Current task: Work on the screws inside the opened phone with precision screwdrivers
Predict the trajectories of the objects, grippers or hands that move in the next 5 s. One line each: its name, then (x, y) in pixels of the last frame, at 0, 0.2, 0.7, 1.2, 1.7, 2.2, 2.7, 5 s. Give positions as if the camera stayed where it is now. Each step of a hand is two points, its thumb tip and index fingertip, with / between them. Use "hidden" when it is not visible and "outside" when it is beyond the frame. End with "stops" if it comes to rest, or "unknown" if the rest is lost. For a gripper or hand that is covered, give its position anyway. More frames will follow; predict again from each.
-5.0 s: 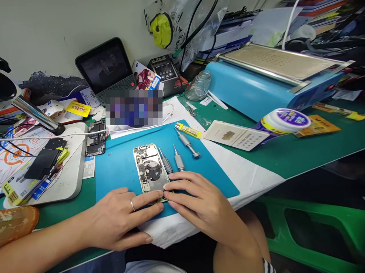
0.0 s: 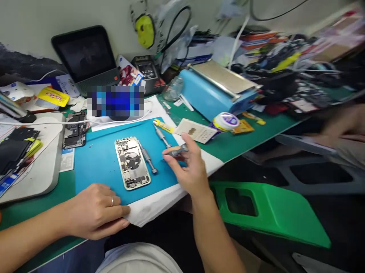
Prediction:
gray precision screwdriver: (179, 153) (176, 158) (178, 158) (128, 175) (168, 167) (178, 155) (173, 154) (184, 149)
left hand: (128, 219)/(131, 215) (126, 217)/(131, 214) (129, 218)/(132, 213) (130, 225)/(127, 220) (126, 206)/(123, 208) (120, 197)/(105, 209) (124, 203)/(111, 208) unknown
right hand: (167, 157)/(181, 134) (164, 161)/(189, 137) (169, 162)/(186, 145) (122, 177)/(122, 170) (155, 168)/(170, 159) (170, 156)/(185, 142) (167, 154)/(180, 141) (177, 149)/(183, 143)

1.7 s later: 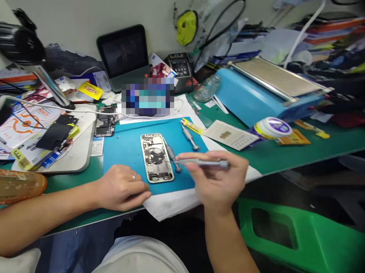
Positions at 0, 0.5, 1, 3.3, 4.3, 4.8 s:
gray precision screwdriver: (200, 162) (208, 153) (201, 152) (214, 148) (217, 149) (211, 144)
left hand: (149, 193)/(144, 195) (143, 183)/(128, 192) (147, 190)/(133, 193) unknown
right hand: (182, 162)/(203, 154) (201, 152)/(217, 142) (195, 150)/(211, 140) (208, 147)/(215, 142) (210, 146)/(222, 141) (202, 146)/(212, 134)

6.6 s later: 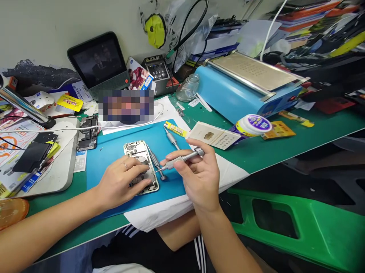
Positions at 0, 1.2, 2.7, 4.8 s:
gray precision screwdriver: (181, 159) (179, 163) (196, 164) hidden
left hand: (152, 178)/(151, 169) (154, 177)/(154, 175) (146, 184)/(150, 182) (149, 203)/(157, 188)
right hand: (175, 160)/(188, 143) (174, 162)/(186, 147) (180, 167)/(214, 150) unknown

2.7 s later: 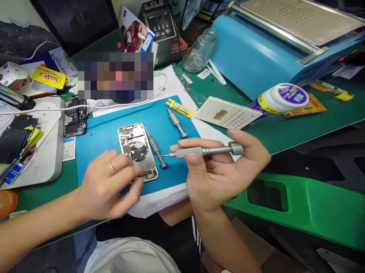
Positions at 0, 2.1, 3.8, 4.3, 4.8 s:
gray precision screwdriver: (202, 152) hidden (166, 169) (157, 172) (147, 176)
left hand: (140, 176)/(144, 173) (144, 194)/(153, 177) (144, 201)/(151, 182) (146, 200)/(152, 181) (143, 199)/(150, 183)

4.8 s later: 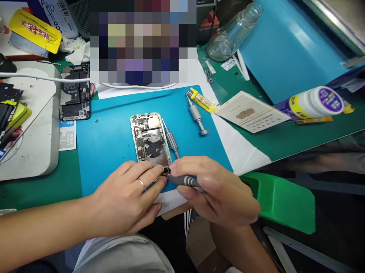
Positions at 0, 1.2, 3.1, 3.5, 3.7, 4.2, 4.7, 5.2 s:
gray precision screwdriver: (188, 180) (184, 200) (195, 179) (215, 177) (219, 170) (225, 168) (247, 162) (146, 160)
left hand: (161, 200)/(166, 182) (161, 198)/(165, 181) (164, 193)/(167, 177) (165, 194)/(169, 178) (164, 195)/(169, 175) (167, 194)/(170, 174) (169, 198)/(171, 173) (168, 208)/(162, 185)
right hand: (179, 185)/(195, 172) (188, 201)/(207, 202) (175, 178)/(216, 170) (193, 175)/(247, 168) (200, 173)/(253, 173) (207, 166)/(268, 165) (220, 163)/(305, 155) (133, 164)/(136, 154)

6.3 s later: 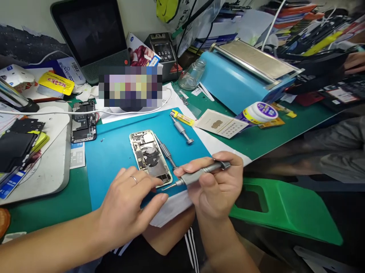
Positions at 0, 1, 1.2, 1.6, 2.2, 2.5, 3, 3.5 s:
gray precision screwdriver: (198, 174) (197, 171) (197, 171) (198, 171) (197, 171) (197, 171) (196, 171) (217, 152)
left hand: (162, 191)/(163, 188) (161, 188)/(167, 190) (160, 187)/(166, 189) (161, 187)/(166, 192) (160, 187)/(164, 194) (160, 187)/(165, 194) (161, 188)/(165, 190) (162, 195)/(170, 178)
right hand: (199, 174)/(214, 159) (199, 175)/(216, 158) (198, 175)/(216, 158) (201, 175)/(219, 158) (197, 177)/(216, 158) (196, 177)/(215, 159) (197, 176)/(215, 156) (212, 153)/(242, 132)

